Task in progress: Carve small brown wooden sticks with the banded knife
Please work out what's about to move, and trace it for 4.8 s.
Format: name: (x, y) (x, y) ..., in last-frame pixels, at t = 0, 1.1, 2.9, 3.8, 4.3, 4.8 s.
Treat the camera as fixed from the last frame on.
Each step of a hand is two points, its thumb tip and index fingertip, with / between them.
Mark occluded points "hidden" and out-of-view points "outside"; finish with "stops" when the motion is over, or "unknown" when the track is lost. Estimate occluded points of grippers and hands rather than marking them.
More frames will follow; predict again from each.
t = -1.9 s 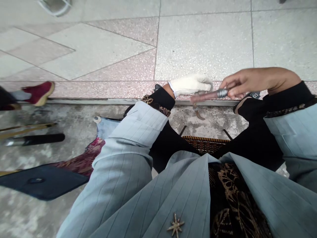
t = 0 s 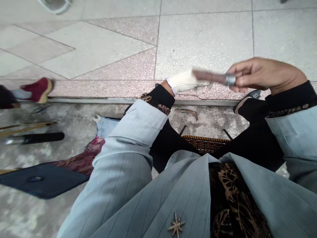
brown knife with metal band: (225, 79) (219, 84) (227, 70) (224, 67) (223, 65) (215, 101)
left hand: (211, 84)/(211, 87) (213, 89)/(213, 92) (212, 85)/(211, 89) (210, 93)/(209, 94) (218, 91)/(214, 94) (212, 92)/(210, 93)
right hand: (230, 86)/(226, 85) (225, 89)/(221, 89) (232, 68)/(229, 75) unknown

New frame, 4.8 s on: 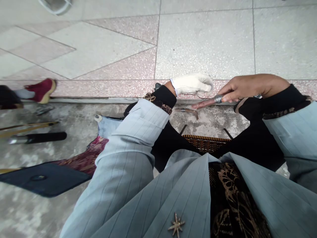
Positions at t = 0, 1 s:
brown knife with metal band: (215, 100) (221, 95)

